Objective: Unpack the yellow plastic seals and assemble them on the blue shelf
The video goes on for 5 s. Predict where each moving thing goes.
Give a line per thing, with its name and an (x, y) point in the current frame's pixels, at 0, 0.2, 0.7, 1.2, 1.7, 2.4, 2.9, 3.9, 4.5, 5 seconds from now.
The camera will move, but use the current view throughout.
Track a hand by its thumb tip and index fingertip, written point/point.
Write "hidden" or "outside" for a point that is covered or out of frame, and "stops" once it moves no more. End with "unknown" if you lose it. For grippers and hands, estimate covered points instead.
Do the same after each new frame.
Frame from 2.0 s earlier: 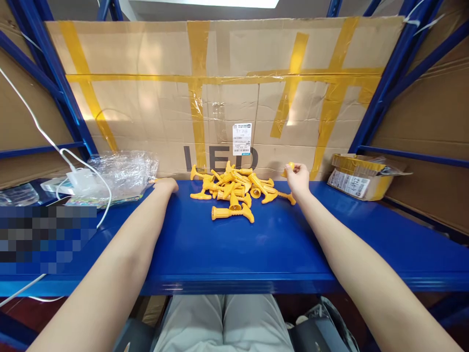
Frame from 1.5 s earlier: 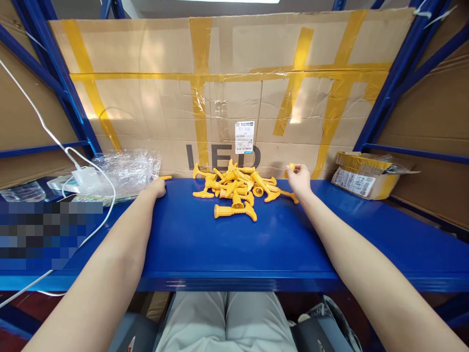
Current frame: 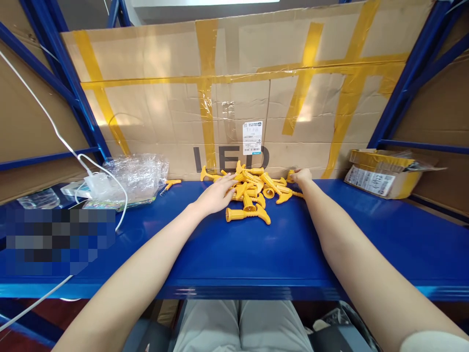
yellow T-handle corkscrew: hidden hidden hidden hidden hidden (258, 169) (232, 184) (235, 186) stops
yellow flared plastic sleeve: (298, 195) (298, 195) (298, 195) (298, 195) (303, 200) (281, 165) (261, 184) (254, 186) stops
left hand: (234, 189)/(240, 182) (234, 190)/(240, 184) (249, 204)/(247, 196) (250, 210)/(253, 202) (251, 207)/(254, 197) (244, 187)/(242, 165) (232, 184)/(234, 173) (235, 190)/(235, 180) (236, 191)/(234, 183) (234, 190)/(232, 183)

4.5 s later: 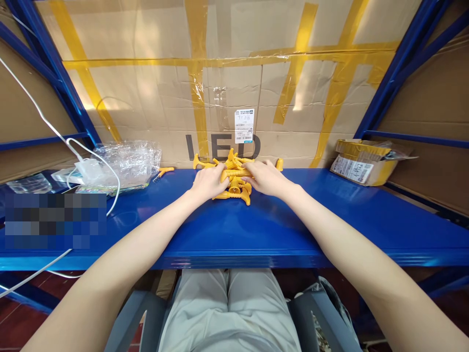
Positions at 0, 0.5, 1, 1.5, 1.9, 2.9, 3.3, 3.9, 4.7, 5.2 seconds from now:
yellow T-handle corkscrew: (224, 174) (221, 173) (191, 157) (169, 155) (172, 163) (170, 169) stops
yellow flared plastic sleeve: (243, 173) (243, 173) (248, 172) (249, 171) (251, 171) (295, 158) (292, 168) (287, 164) hidden hidden
yellow T-handle corkscrew: (268, 186) (268, 186) (268, 186) (268, 186) (268, 186) (268, 186) (268, 186) (268, 186) (268, 186) (255, 178)
yellow flared plastic sleeve: hidden hidden hidden hidden hidden (255, 171) (255, 171) (255, 171) (255, 171) (252, 154)
left hand: (226, 178)/(224, 170) (224, 177)/(222, 170) (190, 168)/(196, 162) (176, 163)/(173, 156) (172, 177)/(176, 168) (191, 167)/(194, 163) (193, 170)/(197, 166) (191, 172)/(196, 167) (197, 169)/(202, 167) (222, 166)/(224, 161)
right hand: (244, 175)/(242, 172) (249, 175)/(243, 171) (250, 174)/(244, 170) (249, 175)/(244, 169) (249, 176)/(245, 170) (288, 156)/(293, 155) (288, 166)/(292, 164) (287, 167)/(283, 168) (261, 170)/(263, 172) (250, 163)/(250, 148)

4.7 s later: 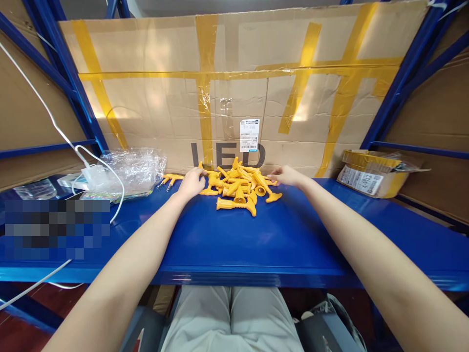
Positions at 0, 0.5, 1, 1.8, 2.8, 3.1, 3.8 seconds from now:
yellow T-handle corkscrew: (273, 197) (260, 188) (224, 173) (226, 179) (220, 178) (213, 171) (194, 168)
yellow flared plastic sleeve: (260, 180) (257, 163) (251, 173) (250, 178) (254, 177) (275, 168) (285, 179)
left hand: (202, 177)/(207, 175) (227, 175)/(230, 170) (228, 177)/(231, 164) (230, 184)/(231, 174) (223, 183)/(224, 175) (212, 176)/(212, 173) (199, 173)/(199, 167)
right hand: (266, 179)/(268, 182) (256, 173)/(256, 158) (246, 179)/(247, 170) (250, 181)/(249, 179) (256, 180)/(251, 177) (270, 171)/(272, 169) (284, 188)/(284, 189)

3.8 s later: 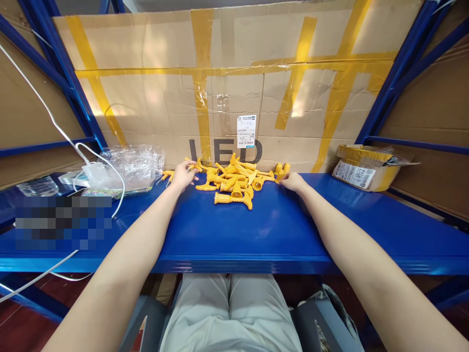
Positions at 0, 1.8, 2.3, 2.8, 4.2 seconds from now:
yellow T-handle corkscrew: (192, 164) (174, 172) (172, 174) hidden (174, 174)
yellow T-handle corkscrew: hidden (252, 178) (255, 181) (268, 169) (225, 173)
yellow flared plastic sleeve: hidden (257, 186) (265, 189) (274, 181) (244, 171)
left hand: (197, 169)/(197, 163) (176, 183)/(180, 176) (176, 185)/(172, 179) (181, 178)/(180, 171) (230, 177)/(229, 168)
right hand: (280, 183)/(280, 184) (258, 179)/(255, 182) (262, 183)/(265, 180) (268, 175)/(272, 168) (254, 169)/(245, 171)

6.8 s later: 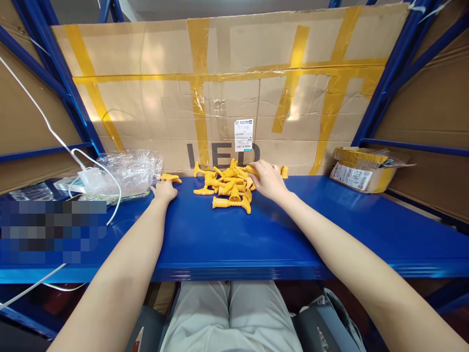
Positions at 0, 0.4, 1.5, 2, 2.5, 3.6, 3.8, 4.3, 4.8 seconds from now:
yellow flared plastic sleeve: (250, 170) (285, 172) stops
yellow T-handle corkscrew: (245, 204) (245, 204) (245, 204) (245, 204) hidden (236, 201) (232, 197) (223, 177) (217, 181)
yellow flared plastic sleeve: (221, 203) (221, 203) (221, 203) (221, 203) (220, 202) (238, 174) (245, 169) (243, 171) (246, 174)
left hand: (172, 190)/(175, 182) (174, 189)/(175, 184) (177, 188)/(175, 182) (183, 188)/(178, 180) (181, 188)/(174, 181) (182, 186)/(178, 181) (184, 174)/(183, 171) (232, 176)/(234, 185) (228, 181)/(230, 180)
right hand: (252, 173)/(249, 167) (282, 174)/(284, 171) (285, 183)/(282, 182) (254, 181)/(252, 180) (226, 209)/(223, 199) (231, 182)/(234, 175) (234, 175)/(239, 172) (236, 180)/(238, 170) (244, 179)/(244, 171)

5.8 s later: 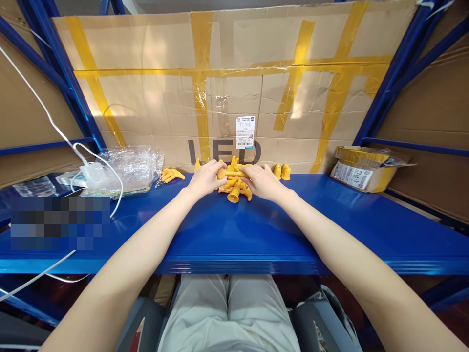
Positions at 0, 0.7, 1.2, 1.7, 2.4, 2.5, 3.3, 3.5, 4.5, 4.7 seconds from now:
yellow T-handle corkscrew: (221, 174) (220, 175) (220, 175) (220, 175) (184, 158) (181, 162) (175, 173) (175, 174) (182, 173) (182, 173)
yellow flared plastic sleeve: (240, 174) (239, 176) (241, 176) (240, 176) (244, 176) (243, 176) (244, 177) (244, 178) (284, 181) (283, 177)
left hand: (224, 176)/(226, 171) (224, 179)/(225, 171) (224, 179)/(224, 172) (220, 178)/(223, 173) (187, 169)/(192, 159) (184, 170)/(189, 164) (182, 184)/(181, 178) stops
right hand: (243, 178)/(239, 173) (244, 180)/(237, 176) (248, 178)/(240, 175) (245, 178)/(239, 174) (244, 180)/(237, 174) (244, 180)/(237, 174) (243, 181)/(237, 175) (242, 181)/(236, 175) (282, 180)/(288, 179) (281, 183)/(280, 183)

